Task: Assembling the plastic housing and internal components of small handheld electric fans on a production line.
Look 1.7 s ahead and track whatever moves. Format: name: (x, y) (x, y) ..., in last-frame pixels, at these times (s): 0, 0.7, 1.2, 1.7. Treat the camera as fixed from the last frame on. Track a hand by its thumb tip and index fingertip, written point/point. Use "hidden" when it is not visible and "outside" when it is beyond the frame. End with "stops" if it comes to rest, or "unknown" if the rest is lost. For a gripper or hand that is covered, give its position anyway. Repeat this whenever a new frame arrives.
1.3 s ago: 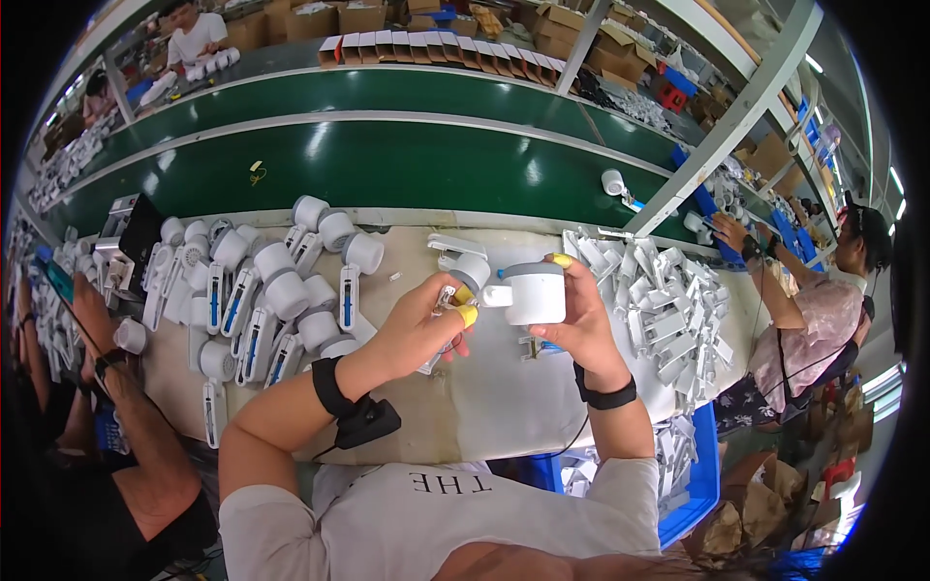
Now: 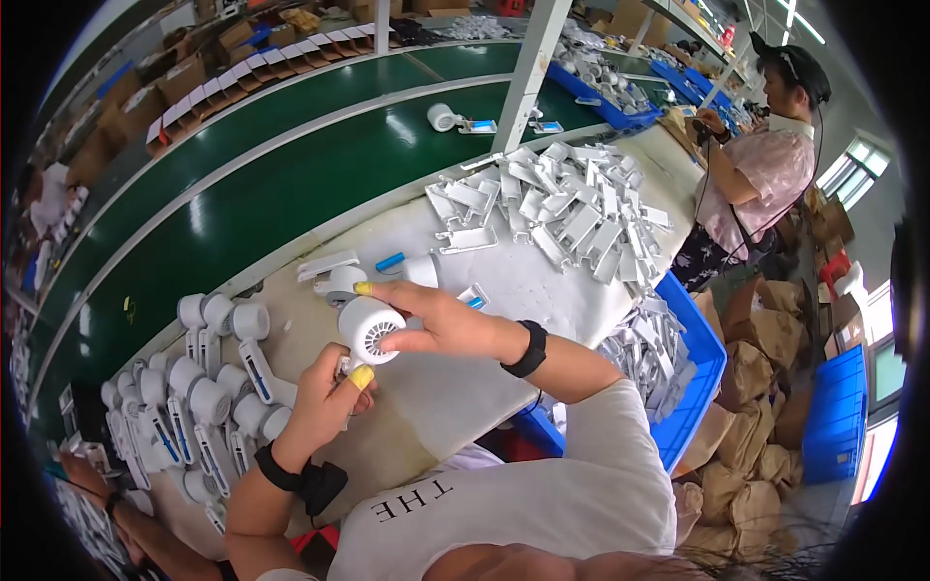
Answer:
white handheld fan with open handle and blue battery: (368, 336) (305, 307) (306, 310) (307, 319)
white plastic handle cover: hidden hidden (523, 304) (419, 353)
left hand: (367, 373)/(363, 365) (328, 323)/(338, 302) (326, 328)/(333, 301) (332, 330)/(337, 308)
right hand: (393, 352)/(370, 293) (560, 255)/(560, 221) (542, 322)/(543, 294) (443, 368)/(419, 320)

